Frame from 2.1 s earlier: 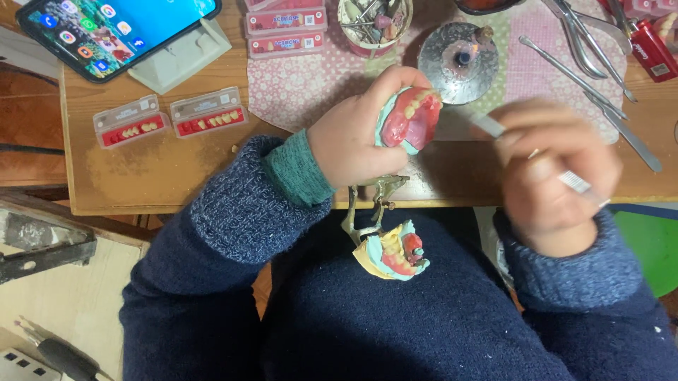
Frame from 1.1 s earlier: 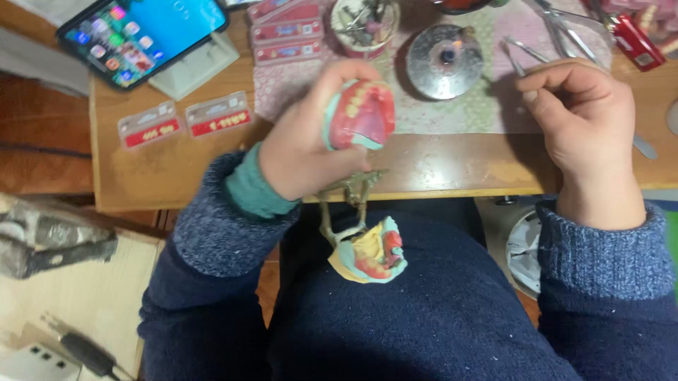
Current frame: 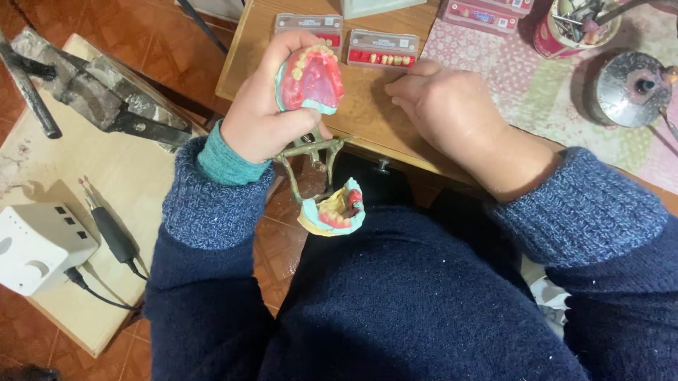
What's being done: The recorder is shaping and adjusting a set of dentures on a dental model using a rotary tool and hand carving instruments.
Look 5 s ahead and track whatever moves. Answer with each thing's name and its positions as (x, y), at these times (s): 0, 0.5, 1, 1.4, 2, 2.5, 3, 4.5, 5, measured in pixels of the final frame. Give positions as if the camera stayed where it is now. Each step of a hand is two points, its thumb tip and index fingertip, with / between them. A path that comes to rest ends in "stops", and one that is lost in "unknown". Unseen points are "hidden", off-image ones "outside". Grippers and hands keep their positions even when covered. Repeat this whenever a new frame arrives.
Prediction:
dental articulator with denture models: (316, 143) (324, 151) (338, 153) (409, 161) (468, 168) (455, 174) (461, 174) stops
small artificial tooth: hidden hidden hidden hidden (606, 142) (543, 146) (543, 143) (541, 152) (539, 148)
left hand: (313, 117)/(316, 44) (323, 124)/(333, 56) (337, 129)/(351, 63) (427, 135)/(466, 76) (498, 163)/(583, 122) (504, 163)/(584, 122) (512, 162)/(591, 131) (513, 172)/(573, 131) (512, 166)/(571, 133)
right hand: (402, 102)/(394, 92) (409, 105)/(416, 97) (414, 115)/(415, 102) (536, 131)/(533, 116) (621, 147)/(639, 144) (551, 149)/(570, 134) (541, 154)/(554, 145) (545, 155)/(548, 152) (542, 152)/(547, 149)

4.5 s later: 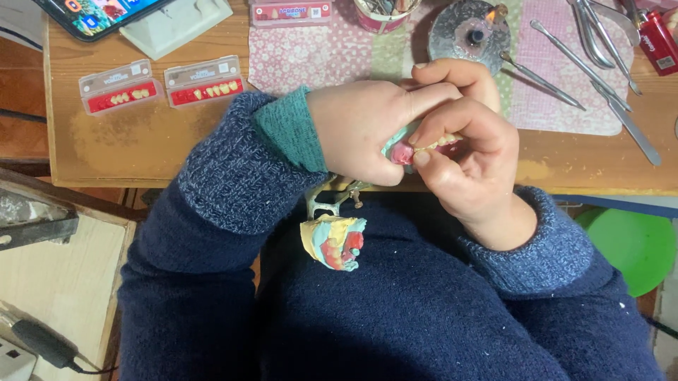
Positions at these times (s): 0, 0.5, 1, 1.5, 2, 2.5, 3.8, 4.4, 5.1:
dental articulator with denture models: (360, 190) (360, 191) (369, 182) (371, 183) (371, 183) (369, 173) (370, 178) (387, 112) (431, 176)
small artificial tooth: (415, 149) (413, 145) (418, 134) (422, 135) (421, 131) (411, 121) (414, 120) (370, 41) hidden
left hand: (407, 168)/(446, 114) (403, 163)/(442, 118) (404, 159)/(457, 110) (406, 160)/(457, 101) (405, 161)/(458, 104) (396, 159)/(448, 103) (394, 160)/(446, 106) (395, 81)/outside (428, 143)/(481, 114)
right hand: (419, 153)/(423, 147) (417, 149)/(421, 144) (425, 150)/(437, 98) (420, 144)/(443, 91) (424, 143)/(443, 93) (488, 128)/(504, 88) outside (436, 177)/(493, 134) (410, 235)/(475, 78)

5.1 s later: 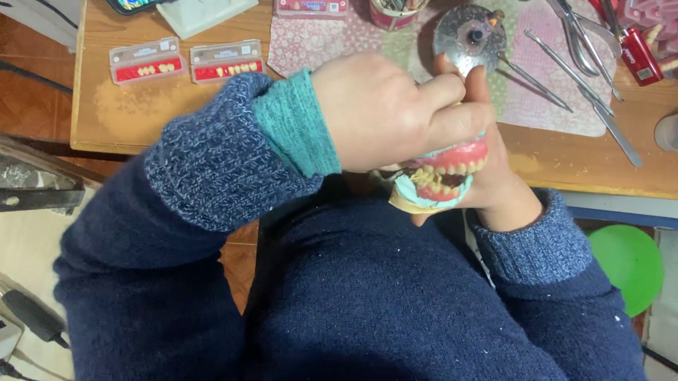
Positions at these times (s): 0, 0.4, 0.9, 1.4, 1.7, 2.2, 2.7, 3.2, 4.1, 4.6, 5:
dental articulator with denture models: (436, 164) (447, 162) (451, 152) (457, 155) (457, 155) (451, 156) (451, 156) (448, 138) (424, 99) stops
left hand: (435, 130)/(487, 101) (440, 131)/(502, 109) (423, 151)/(457, 98) (427, 157)/(465, 104) (427, 157)/(471, 102) (415, 156)/(454, 104) (416, 155)/(462, 99) (420, 149)/(461, 84) (422, 133)/(424, 74) (416, 138)/(434, 85) (416, 137)/(429, 80)
right hand: (412, 226)/(481, 71) (422, 219)/(459, 95) (420, 210)/(462, 91) (420, 212)/(472, 91) (416, 210)/(471, 93) (416, 211)/(465, 97) (414, 208)/(465, 95) (423, 200)/(471, 80) (408, 154)/(426, 101) (407, 154)/(414, 117) (408, 152)/(410, 117)

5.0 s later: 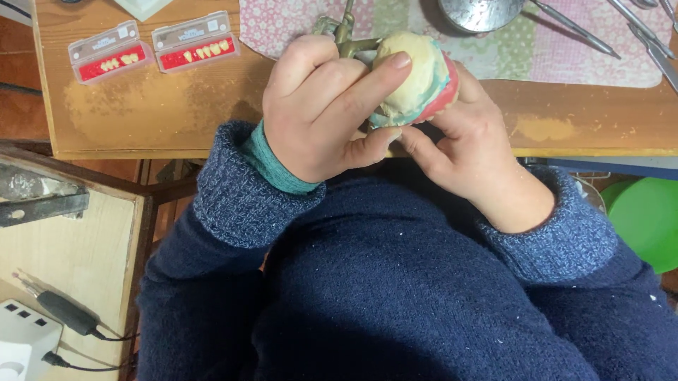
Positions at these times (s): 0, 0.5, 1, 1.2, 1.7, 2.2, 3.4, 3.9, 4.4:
dental articulator with denture models: (408, 80) (406, 78) (408, 75) (407, 73) (365, 63) (363, 42) (369, 34) (360, 50) (358, 57)
metal wax carver: (574, 29) (574, 29) (574, 29) (574, 29) (579, 25) (622, 14) outside (468, 116) (459, 136)
left hand: (398, 124)/(404, 57) (394, 121)/(401, 55) (395, 114)/(401, 50) (397, 115)/(395, 44) (363, 88)/(323, 7) (359, 67)/outside (372, 74)/outside (359, 53)/outside (344, 45)/outside
right hand: (398, 134)/(397, 95) (396, 135)/(398, 96) (400, 127)/(409, 99) (463, 100)/(479, 91) (578, 58)/(583, 43) (606, 13)/outside outside (512, 114)/(487, 111) (488, 139)/(472, 128)

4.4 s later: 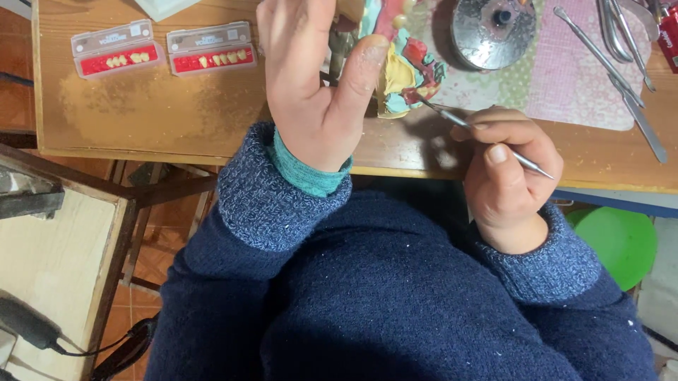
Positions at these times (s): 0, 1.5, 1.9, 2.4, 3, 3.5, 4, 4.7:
dental articulator with denture models: (392, 58) (379, 44) (380, 50) (381, 53) (374, 49) (377, 52) (382, 59) (400, 66)
metal wax carver: (485, 138) (599, 42) (536, 115) (460, 156) outside outside (620, 53) (620, 53)
small artificial tooth: (494, 102) (494, 102) (494, 102) (494, 102) (494, 102) (494, 102) (494, 102) (416, 124)
left hand: (379, 46)/outside (352, 35)/outside (362, 40)/outside (363, 34)/outside (348, 39)/outside (347, 48)/outside (346, 67)/outside (382, 77)/(357, 12)
right hand: (495, 149)/(480, 138) (608, 53)/(579, 45) (561, 107)/(523, 112) (460, 163)/(450, 148) (637, 71)/(607, 64) (613, 72)/(624, 34) (507, 103)/(510, 89) (421, 129)/(423, 113)

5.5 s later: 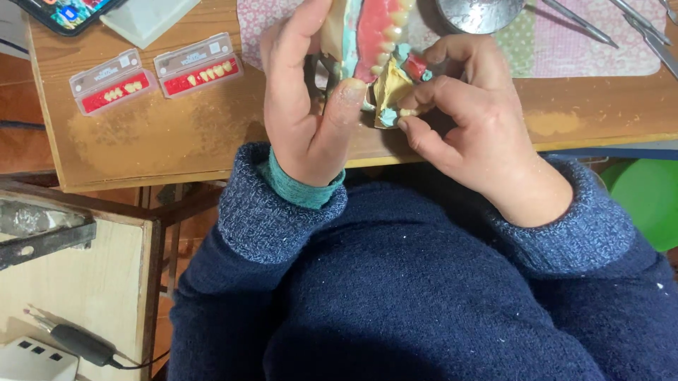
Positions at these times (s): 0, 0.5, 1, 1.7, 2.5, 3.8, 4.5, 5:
dental articulator with denture models: (376, 61) (381, 61) (381, 60) (379, 61) (389, 86) (436, 120) (427, 117) (375, 77)
small artificial tooth: (404, 114) (406, 112) (406, 113) (404, 115) (401, 145) (424, 139) (444, 136) hidden
left hand: (356, 81)/(314, 17) (359, 80)/(317, 15) (358, 81)/(318, 14) (354, 83)/(312, 17) (350, 73)/(331, 2) (399, 173)/(453, 66) (412, 154)/(378, 94) (373, 130)/(329, 106)
right hand: (406, 122)/(412, 101) (401, 123)/(415, 110) (401, 126)/(414, 111) (400, 125)/(415, 114) (395, 158)/(457, 24) (425, 192)/(451, 60) (446, 189)/(436, 40) outside

